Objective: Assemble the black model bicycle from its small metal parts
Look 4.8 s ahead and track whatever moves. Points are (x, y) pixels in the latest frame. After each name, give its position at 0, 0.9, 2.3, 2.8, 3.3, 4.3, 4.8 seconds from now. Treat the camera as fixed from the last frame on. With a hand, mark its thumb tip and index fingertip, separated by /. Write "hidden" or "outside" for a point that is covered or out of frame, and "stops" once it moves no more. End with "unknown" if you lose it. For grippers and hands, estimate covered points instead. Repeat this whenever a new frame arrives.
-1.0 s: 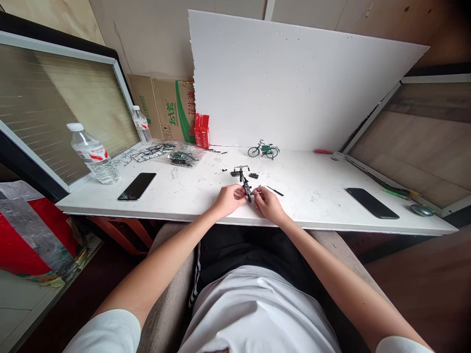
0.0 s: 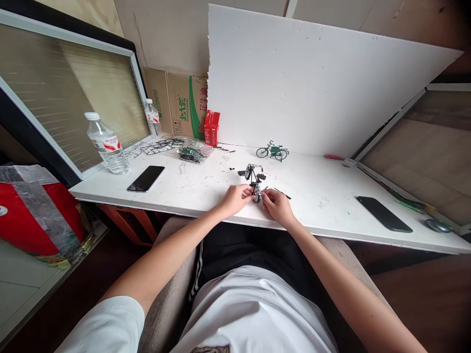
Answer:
black model bicycle: (255, 182) (251, 184) (244, 187) (246, 187) (247, 183) (248, 179) (244, 179)
left hand: (256, 198)/(256, 194) (258, 200)/(257, 196) (259, 199)/(254, 196) (258, 197)/(256, 195) (257, 192)/(252, 190) (257, 188)/(256, 183) (254, 188)/(253, 183)
right hand: (261, 192)/(261, 199) (262, 192)/(263, 202) (263, 190)/(263, 204) (264, 189)/(266, 204) (265, 190)/(263, 197) (262, 193)/(262, 200) (262, 193)/(261, 188)

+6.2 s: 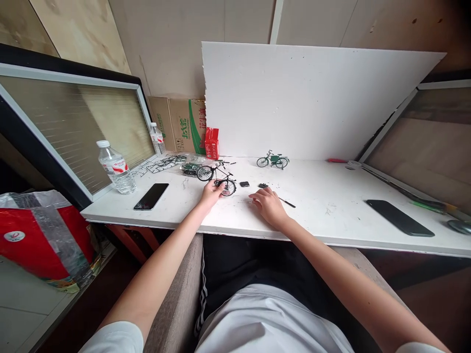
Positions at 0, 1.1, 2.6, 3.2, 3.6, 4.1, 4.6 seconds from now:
black model bicycle: (216, 178) (218, 179) (233, 186) (236, 187) (237, 187) stops
left hand: (227, 183)/(223, 182) (228, 185)/(224, 183) (244, 194)/(240, 189) (246, 196)/(242, 192) (246, 197)/(244, 193) (246, 198)/(244, 192) (248, 202)/(245, 193)
right hand: (254, 200)/(249, 199) (237, 202)/(240, 204) (255, 199)/(253, 206) (256, 200)/(255, 206) (256, 200)/(255, 206) (255, 201)/(255, 204) (257, 199)/(262, 197)

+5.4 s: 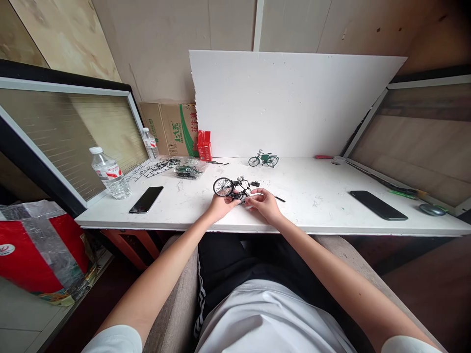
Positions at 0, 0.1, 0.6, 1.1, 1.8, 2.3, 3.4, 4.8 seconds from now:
black model bicycle: (232, 189) (232, 190) (230, 194) (230, 195) (230, 194) (229, 193) (228, 190) (213, 184)
left hand: (240, 200)/(238, 193) (240, 201)/(239, 194) (240, 201)/(241, 195) (241, 201)/(241, 195) (241, 202)/(241, 195) (241, 202)/(241, 196) (240, 201)/(238, 193) (225, 184)/(220, 183)
right hand: (246, 197)/(252, 194) (246, 197)/(252, 193) (246, 198)/(250, 192) (246, 198)/(250, 193) (246, 198)/(248, 192) (245, 199)/(246, 193) (248, 195)/(244, 194) (268, 194)/(262, 190)

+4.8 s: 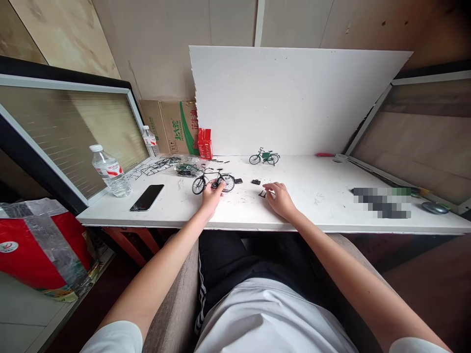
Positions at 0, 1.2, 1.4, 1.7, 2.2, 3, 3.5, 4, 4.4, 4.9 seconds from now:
black model bicycle: (213, 181) (194, 181) (195, 180) (199, 180) (204, 180) (230, 190) (234, 193) stops
left hand: (225, 182)/(220, 181) (203, 174)/(200, 180) (205, 174)/(201, 180) (210, 176)/(206, 177) (216, 180)/(211, 178) (244, 193)/(238, 189) (251, 200)/(243, 195) stops
right hand: (269, 192)/(262, 188) (223, 181)/(220, 180) (222, 181)/(221, 183) (225, 182)/(227, 185) (227, 182)/(228, 185) (252, 199)/(253, 202) (255, 199)/(255, 204) (254, 200)/(256, 205) stops

